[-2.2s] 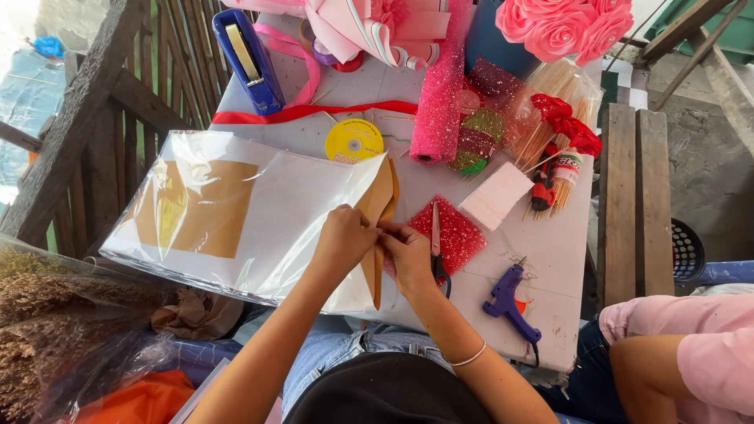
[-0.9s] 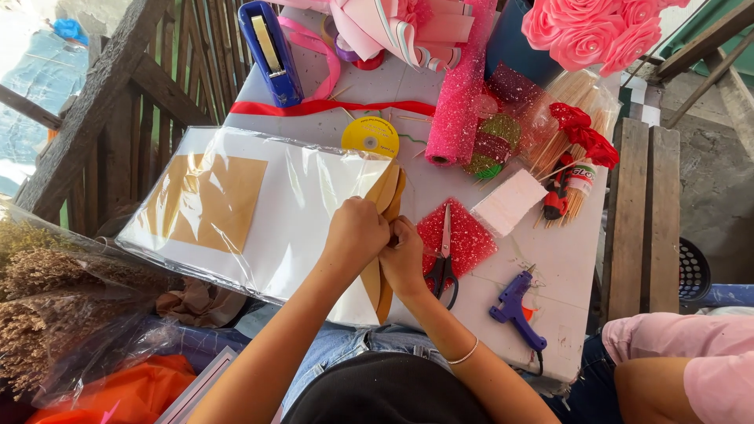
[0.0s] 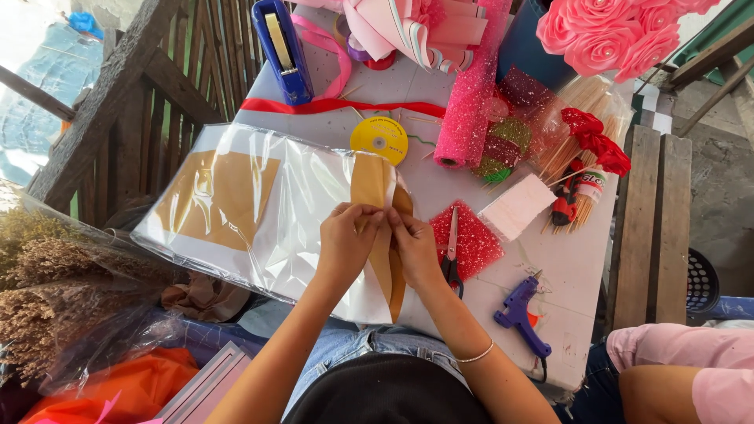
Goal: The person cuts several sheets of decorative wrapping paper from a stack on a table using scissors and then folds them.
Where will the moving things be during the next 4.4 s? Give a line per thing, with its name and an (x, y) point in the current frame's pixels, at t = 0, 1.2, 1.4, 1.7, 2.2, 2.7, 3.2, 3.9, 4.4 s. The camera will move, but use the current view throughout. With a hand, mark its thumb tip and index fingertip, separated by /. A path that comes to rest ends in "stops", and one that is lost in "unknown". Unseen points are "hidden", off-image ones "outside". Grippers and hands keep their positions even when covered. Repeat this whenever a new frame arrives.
left hand: (377, 215)/(377, 215) (376, 221)/(374, 220) (376, 218)/(373, 217) (369, 212)/(372, 201) (376, 218)/(364, 202) (366, 208)/(362, 207) (366, 206)/(360, 206) (365, 204)/(358, 205) (356, 196)/(353, 199)
right hand: (391, 210)/(378, 223) (390, 194)/(390, 200) (391, 208)/(387, 201) (387, 200)/(383, 206) (379, 197)/(375, 202) (377, 200)/(378, 199) (378, 202)/(381, 198) (360, 220)/(369, 204) (370, 216)/(381, 209)

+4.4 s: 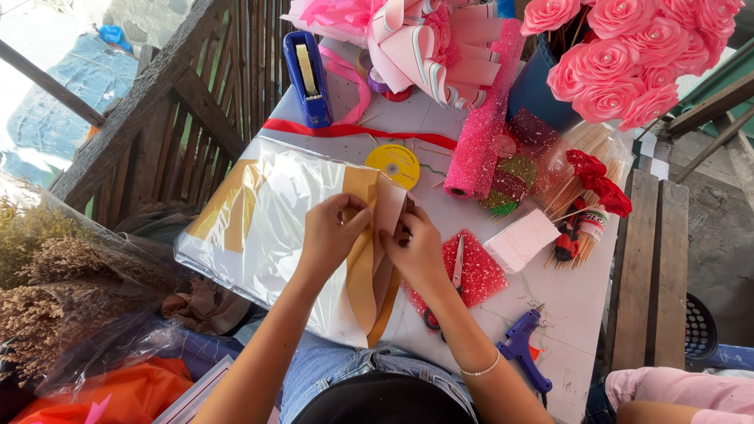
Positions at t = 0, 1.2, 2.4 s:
clear plastic pack of white and gold wrapping paper: (290, 233) (302, 186) (347, 182)
left hand: (368, 211)/(365, 213) (397, 96)/(396, 96) (257, 95)/(261, 118)
right hand: (380, 231)/(391, 225) (407, 176)/(441, 157) (543, 187)/(509, 202)

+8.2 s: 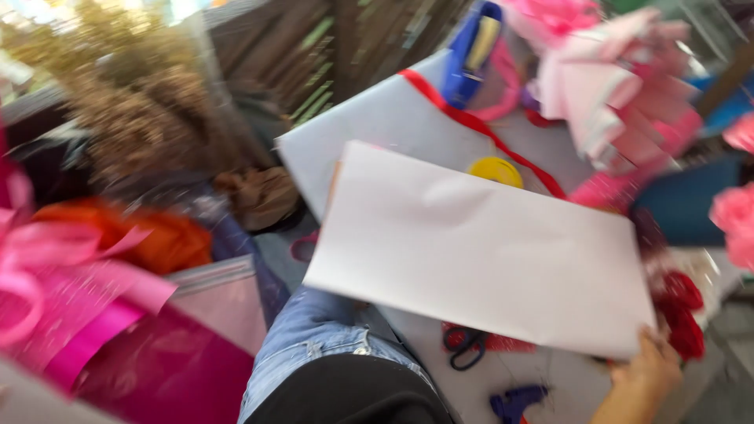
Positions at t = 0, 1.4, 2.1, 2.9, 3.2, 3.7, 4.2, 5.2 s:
white and gold wrapping paper sheet: (477, 253) (514, 179) (530, 186) (531, 202) (528, 202) (523, 221) (492, 228) (454, 263)
black-handled scissors: (469, 343) (489, 350) (499, 381) (536, 369) (520, 369) (527, 367) (535, 371) (538, 371)
left hand: (103, 314)/(113, 306) (444, 286)/(440, 261) (495, 282)/(495, 263) (498, 304)/(502, 283) (494, 309)/(493, 285) (469, 339)/(470, 309) (405, 321)/(403, 307) (355, 362)/(351, 352)
right hand: (629, 339)/(663, 321) (474, 351)/(487, 372) outside/(464, 417) outside/(485, 375) (532, 417)/(471, 394) (534, 383)/(486, 360) (523, 380)/(478, 358) (514, 382)/(468, 377)

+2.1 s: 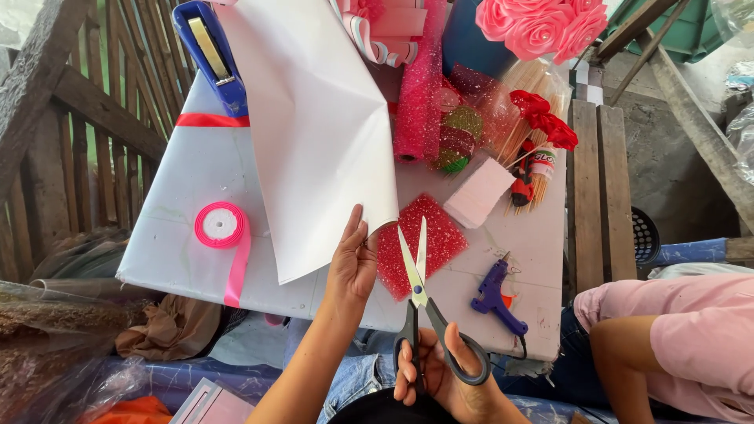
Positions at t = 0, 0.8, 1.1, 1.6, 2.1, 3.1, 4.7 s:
white and gold wrapping paper sheet: (316, 135) (326, 148) (325, 150) (336, 166) (333, 187) (340, 235) (325, 241)
black-handled scissors: (419, 297) (424, 268) (422, 275) (422, 270) (418, 274) (402, 283) (438, 232)
left hand: (364, 226)/(357, 210) (377, 241)/(372, 221) (379, 247)/(370, 227) (382, 285)/(371, 261) (340, 316)/(334, 305) (338, 381)/(332, 375) (319, 398)/(315, 350)
right hand: (451, 318)/(406, 355) (471, 287)/(394, 312) (451, 302)/(408, 326) (436, 275)/(402, 290) (424, 284)/(391, 297) (416, 294)/(393, 320) (397, 247)/(416, 216)

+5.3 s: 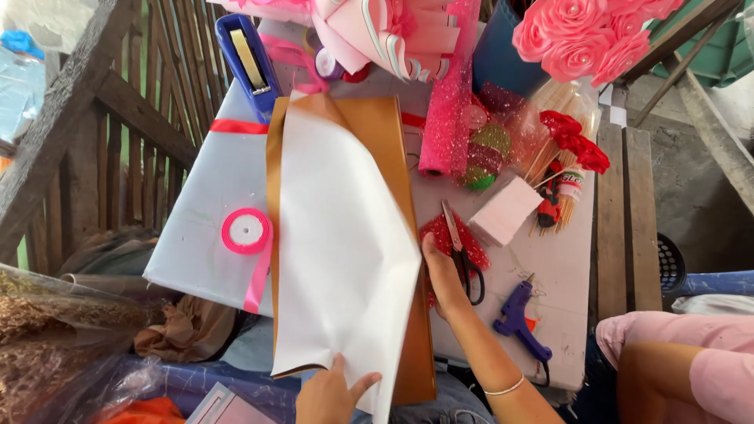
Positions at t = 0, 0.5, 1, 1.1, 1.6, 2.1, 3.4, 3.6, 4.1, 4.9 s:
white and gold wrapping paper sheet: (342, 247) (357, 238) (382, 247) (377, 244) (354, 237) (343, 232) (338, 241) (338, 244) (337, 238) (417, 214)
pink ribbon roll: (246, 231) (246, 231) (233, 231) (210, 214) (214, 200) stops
left hand: (378, 378)/(337, 361) (404, 355)/(377, 365) (234, 255)/(246, 215) (219, 242)/(231, 204) (406, 229)/(393, 218) (396, 224)/(392, 219) (393, 247)/(393, 245) (396, 237)/(396, 236) (401, 238)/(392, 235) (317, 205)/(308, 205)
right hand: (434, 240)/(408, 245) (409, 246)/(428, 266) (437, 257)/(444, 258) (432, 255)/(440, 257) (400, 262)/(405, 260) (416, 233)/(420, 231) (409, 238)/(415, 227) (419, 242)/(415, 233) (413, 248)/(402, 235) (509, 212)/(493, 200)

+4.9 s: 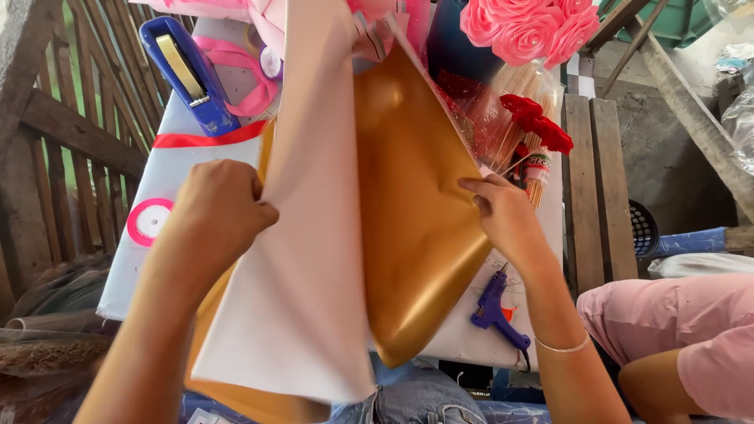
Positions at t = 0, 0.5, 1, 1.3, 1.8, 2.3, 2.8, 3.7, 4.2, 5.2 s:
white and gold wrapping paper sheet: (377, 212) (457, 214) (432, 215) (438, 218) (372, 192) (329, 228) (320, 233) (318, 251) (319, 247) (326, 241)
left hand: (265, 215)/(256, 215) (414, 241)/(417, 240) (441, 196)/(413, 176) (403, 231)/(402, 196) (263, 273)/(245, 246) (268, 297)/(238, 274) (281, 303)/(282, 280) (286, 323)/(291, 296) (277, 318)/(287, 291) (334, 332)/(348, 323)
right hand: (475, 200)/(457, 188) (536, 202)/(509, 183) (450, 201)/(482, 200) (489, 192)/(511, 196) (557, 97)/(572, 73) (395, 230)/(400, 234) (404, 254)/(402, 244) (428, 301)/(390, 264) (419, 286)/(393, 283) (382, 288)/(401, 262)

